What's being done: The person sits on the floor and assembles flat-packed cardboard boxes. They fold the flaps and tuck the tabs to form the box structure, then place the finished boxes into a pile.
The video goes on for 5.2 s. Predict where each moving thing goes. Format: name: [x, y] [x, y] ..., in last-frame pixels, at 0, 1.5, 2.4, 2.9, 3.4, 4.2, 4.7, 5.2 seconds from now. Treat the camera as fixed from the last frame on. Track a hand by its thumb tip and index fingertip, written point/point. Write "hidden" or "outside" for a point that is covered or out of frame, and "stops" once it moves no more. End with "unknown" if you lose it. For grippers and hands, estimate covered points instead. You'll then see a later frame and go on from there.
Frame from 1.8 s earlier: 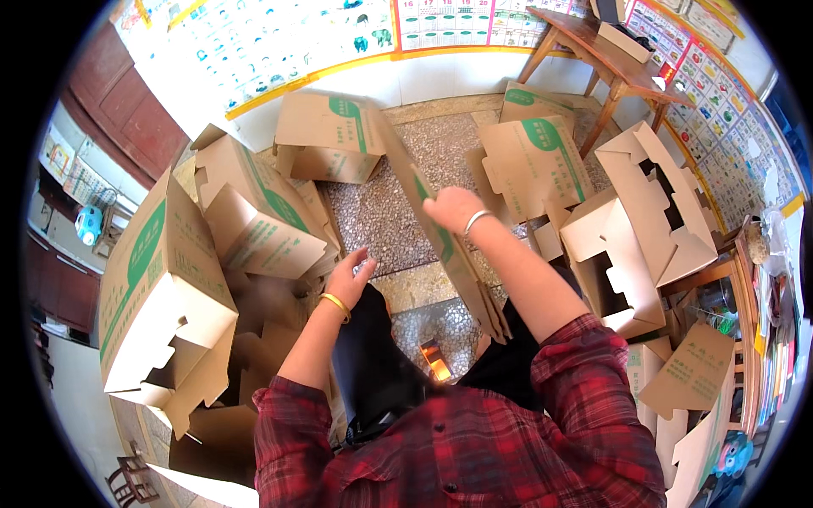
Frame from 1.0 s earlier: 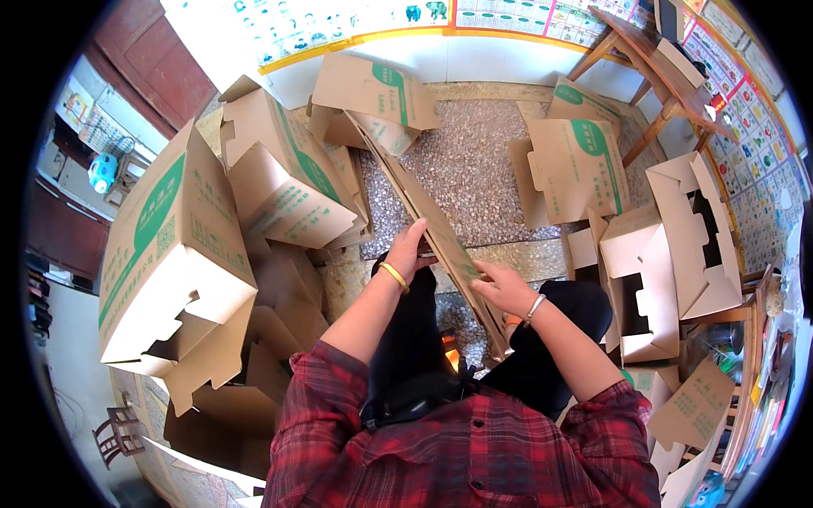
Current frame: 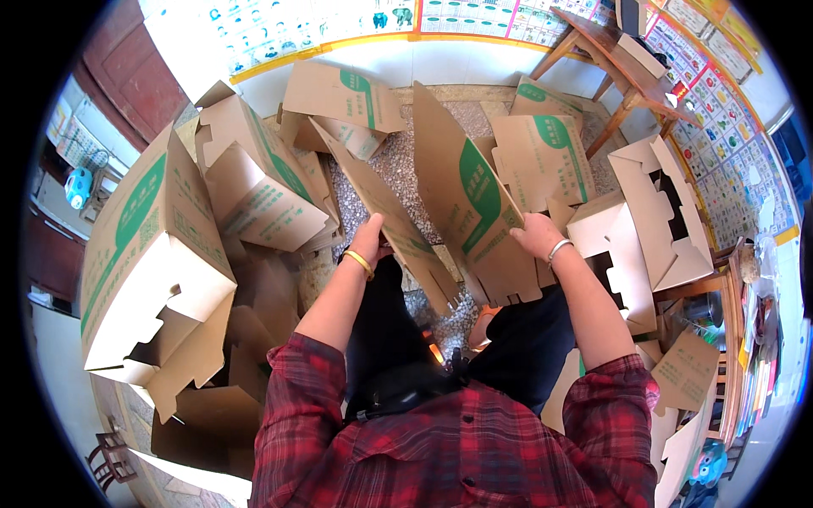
brown cardboard box with green print: [385, 218] [386, 230] [413, 194] [452, 134] [462, 232] [442, 240] [424, 246] [433, 225]
flat cardboard box with green print: [473, 197] [524, 176] [534, 162] stops
left hand: [383, 217]/[395, 216] [354, 216]/[361, 217] [311, 124]/[331, 120] [425, 156]/[417, 152] [506, 270]/[485, 226] [454, 231]/[433, 211] [431, 209]/[412, 191] [383, 216]/[374, 192]
right hand: [515, 231]/[521, 227] [559, 220]/[565, 194] [518, 267]/[508, 242] [529, 215]/[531, 206] [484, 222]/[489, 224] [465, 237]/[464, 248] [452, 236]/[452, 245] [485, 213]/[490, 223]

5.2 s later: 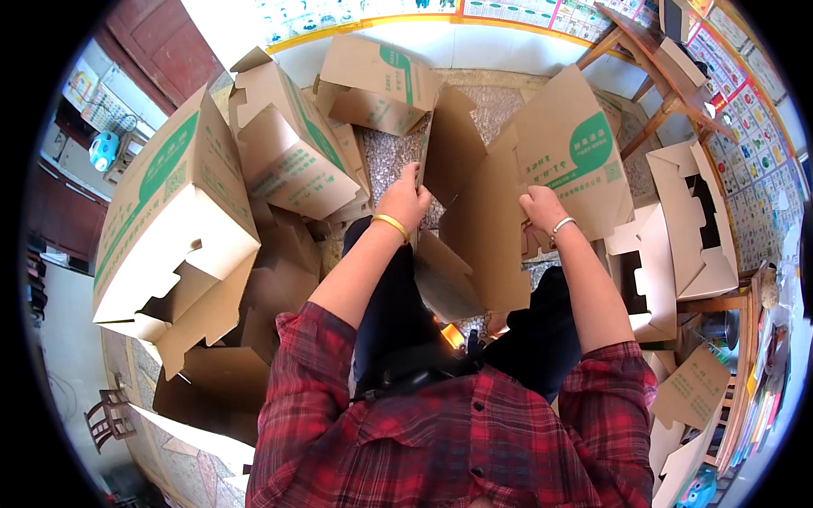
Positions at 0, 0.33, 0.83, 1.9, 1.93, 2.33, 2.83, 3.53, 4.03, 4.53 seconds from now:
brown cardboard box with green print: [470, 203] [462, 191] [468, 190] [486, 191] [485, 191] [491, 197] [476, 198] [477, 203] [489, 198] [478, 182]
left hand: [420, 188]/[413, 164] [396, 184]/[393, 161] [404, 198]/[404, 170] [428, 216]/[438, 180] [428, 216]/[439, 180] [434, 216]/[445, 182] [428, 221]/[431, 193] [458, 225]/[453, 219] [467, 229]/[464, 222] [452, 225]/[448, 217]
right hand: [523, 197]/[527, 208] [537, 166]/[539, 178] [544, 174]/[548, 180] [541, 184]/[546, 169] [541, 184]/[546, 169] [542, 189]/[546, 178] [527, 182]/[532, 165] [487, 242]/[480, 227] [530, 236]/[533, 219] [519, 206]/[516, 198]

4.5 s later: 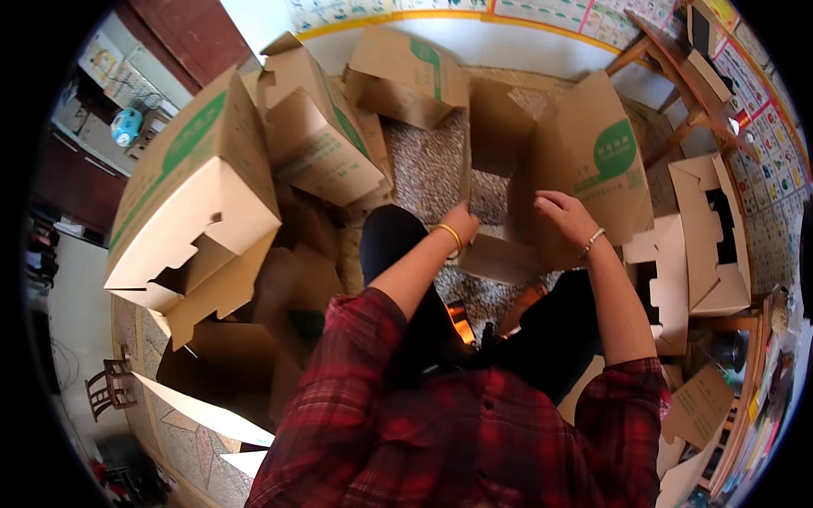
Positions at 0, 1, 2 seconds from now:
left hand: [473, 219]/[469, 211] [470, 221]/[468, 218] [478, 251]/[457, 230]
right hand: [541, 204]/[539, 196] [519, 224]/[524, 226] [513, 237]/[522, 229]

